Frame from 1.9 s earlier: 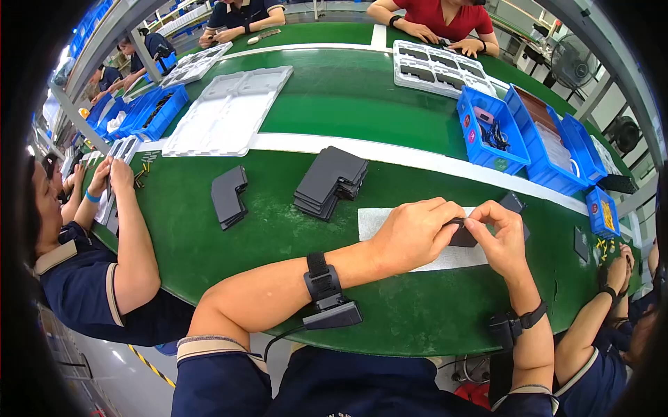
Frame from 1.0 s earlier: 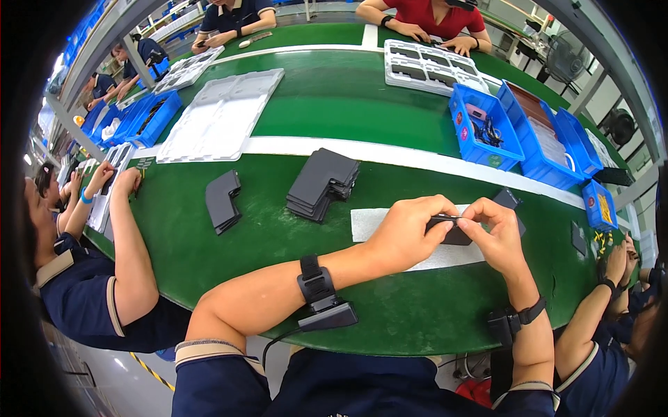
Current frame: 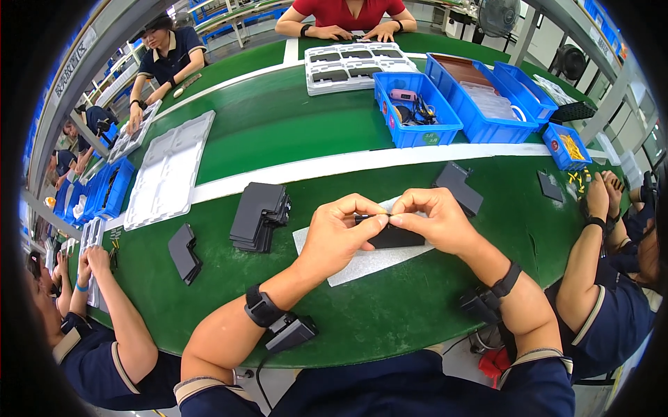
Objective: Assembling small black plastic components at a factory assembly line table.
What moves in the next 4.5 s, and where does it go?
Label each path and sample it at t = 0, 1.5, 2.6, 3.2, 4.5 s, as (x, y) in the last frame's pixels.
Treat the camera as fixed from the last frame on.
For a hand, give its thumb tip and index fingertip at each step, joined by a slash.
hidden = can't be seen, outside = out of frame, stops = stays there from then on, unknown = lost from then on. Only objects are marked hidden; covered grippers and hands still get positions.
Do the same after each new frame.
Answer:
black L-shaped plastic component: (394, 234) (388, 220) (401, 277) (397, 283) (397, 283)
left hand: (386, 219)/(384, 217) (386, 211)/(385, 197) (426, 243)/(437, 230) (414, 196)/(423, 192) (401, 181)/(421, 204)
right hand: (393, 224)/(393, 221) (398, 208)/(398, 206) (437, 174)/(437, 173) (407, 280)/(446, 269) (388, 316)/(428, 292)

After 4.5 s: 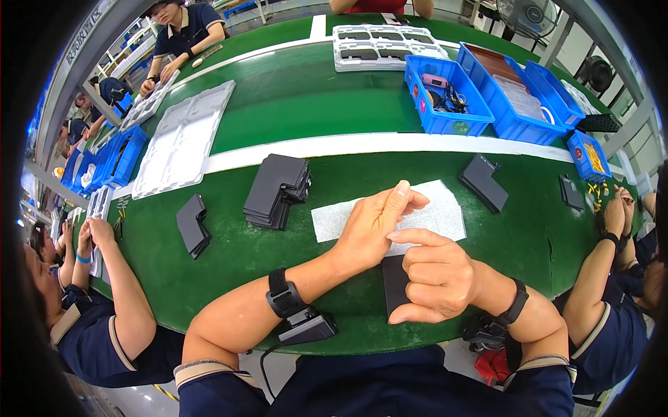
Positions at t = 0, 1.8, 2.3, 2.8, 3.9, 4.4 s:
right hand: (389, 316)/(428, 292) (389, 316)/(429, 292) (390, 314)/(429, 290) (387, 314)/(426, 289) (396, 283)/(437, 271) (434, 197)/(441, 217)

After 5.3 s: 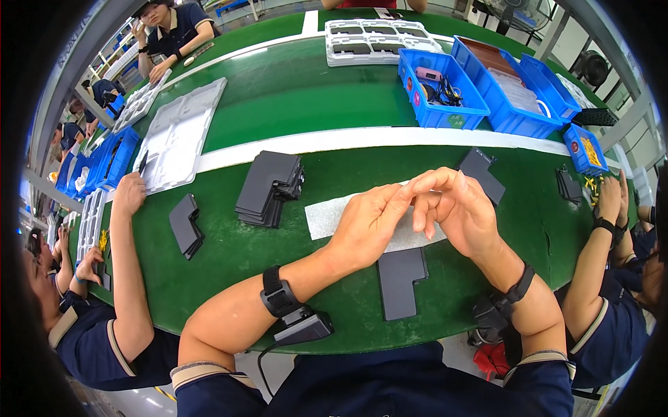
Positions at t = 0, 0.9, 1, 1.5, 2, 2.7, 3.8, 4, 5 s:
black L-shaped plastic component: (481, 173) (472, 168) (474, 171) (480, 169) (411, 200) (414, 201) (418, 205) (414, 208) (404, 199)
left hand: (407, 186)/(419, 197) (405, 227)/(408, 195) unknown
right hand: (459, 171)/(412, 189) (464, 166)/(476, 165) (472, 172)/(487, 170) (474, 187)/(491, 175) (426, 199)/(437, 195) (432, 189)/(423, 179) (423, 190)/(425, 187) (419, 198)/(414, 188) (414, 196)/(412, 182)

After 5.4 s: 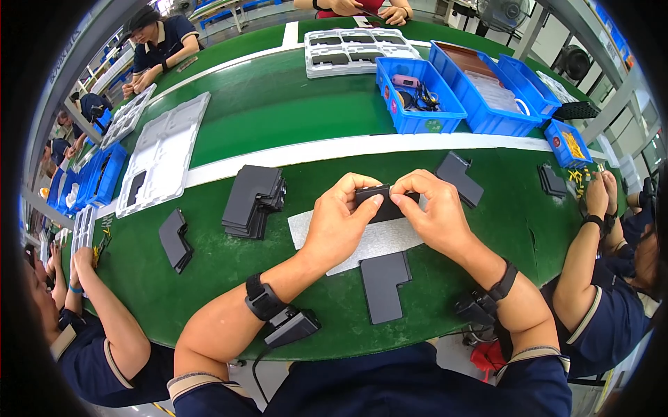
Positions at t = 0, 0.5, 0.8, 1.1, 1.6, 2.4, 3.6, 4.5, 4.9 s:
black L-shaped plastic component: (384, 205) (390, 269) (384, 284) stops
black L-shaped plastic component: (458, 177) (458, 177) (454, 173) (452, 167) (396, 203) (399, 207) (395, 207) (394, 208) (386, 207)
left hand: (381, 198)/(379, 188) (407, 235)/(411, 205) (404, 248)/(409, 233) (396, 224)/(397, 213) (382, 194)/(374, 175) (382, 194)/(378, 189) (376, 196)/(380, 189) (386, 198)/(383, 197) (385, 198)/(380, 197)
right hand: (398, 197)/(397, 193) (443, 161)/(452, 162) (453, 192)/(468, 178) (452, 181)/(466, 171) (404, 199)/(416, 196) (407, 184)/(409, 179) (409, 191)/(409, 188) (398, 198)/(394, 189) (397, 200)/(393, 190)

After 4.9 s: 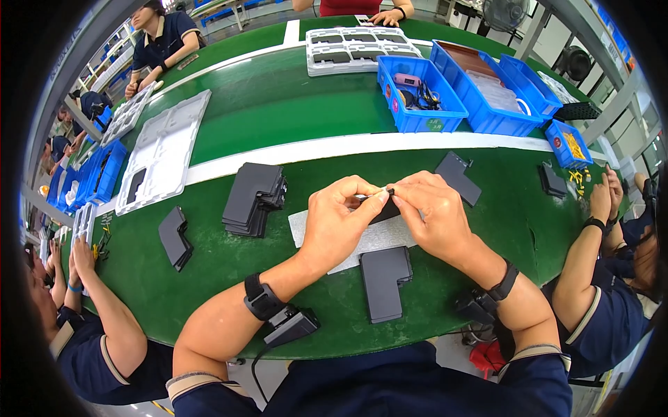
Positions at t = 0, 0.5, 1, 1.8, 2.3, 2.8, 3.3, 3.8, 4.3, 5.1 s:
black L-shaped plastic component: (386, 205) (385, 203) (389, 203) (383, 282) stops
black L-shaped plastic component: (458, 176) (458, 176) (458, 176) (455, 173) (423, 161) (397, 206) (401, 204) (400, 209) (397, 208) (388, 205)
left hand: (385, 196)/(380, 196) (382, 199)/(378, 187) (381, 189)/(379, 172) (403, 240)/(409, 229) (388, 203)/(379, 169) (383, 196)/(381, 190) (376, 186)/(381, 187) (385, 190)/(384, 185) (387, 197)/(386, 194) (385, 196)/(383, 192)
right hand: (397, 198)/(393, 188) (398, 195)/(401, 190) (408, 185)/(403, 176) (454, 189)/(473, 178) (434, 166)/(443, 160) (404, 193)/(402, 181) (414, 186)/(403, 178) (408, 195)/(409, 191) (406, 193)/(409, 193) (397, 196)/(396, 189)

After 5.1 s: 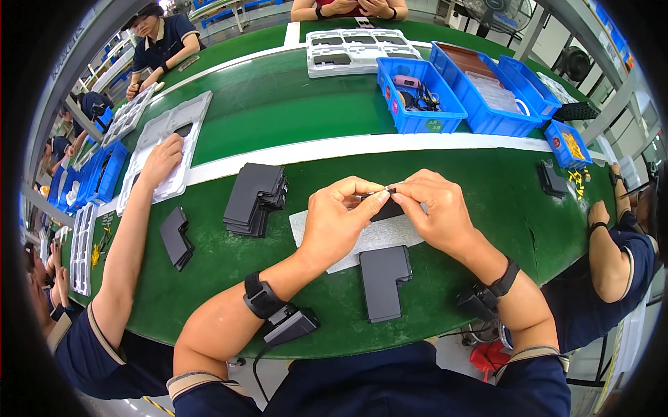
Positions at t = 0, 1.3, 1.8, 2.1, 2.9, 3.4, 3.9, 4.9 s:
black L-shaped plastic component: (387, 205) (387, 206) (389, 278) (395, 289) stops
stack of white plastic trays: hidden (611, 192) (611, 192) (611, 192) (556, 145) (510, 127) (230, 76) (209, 116)
left hand: (384, 196)/(382, 193) (380, 199)/(379, 188) (410, 244)/(415, 221) (417, 234)/(419, 209) (528, 112)/(507, 119) (443, 89)/(439, 82) (148, 121)/(162, 111) (142, 142)/(140, 146)
right hand: (396, 197)/(396, 190) (398, 197)/(399, 193) (433, 149)/(422, 153) (477, 126)/(472, 128) (515, 131)/(523, 120) (475, 127)/(478, 112) (495, 129)/(497, 125) (549, 162)/(552, 176)

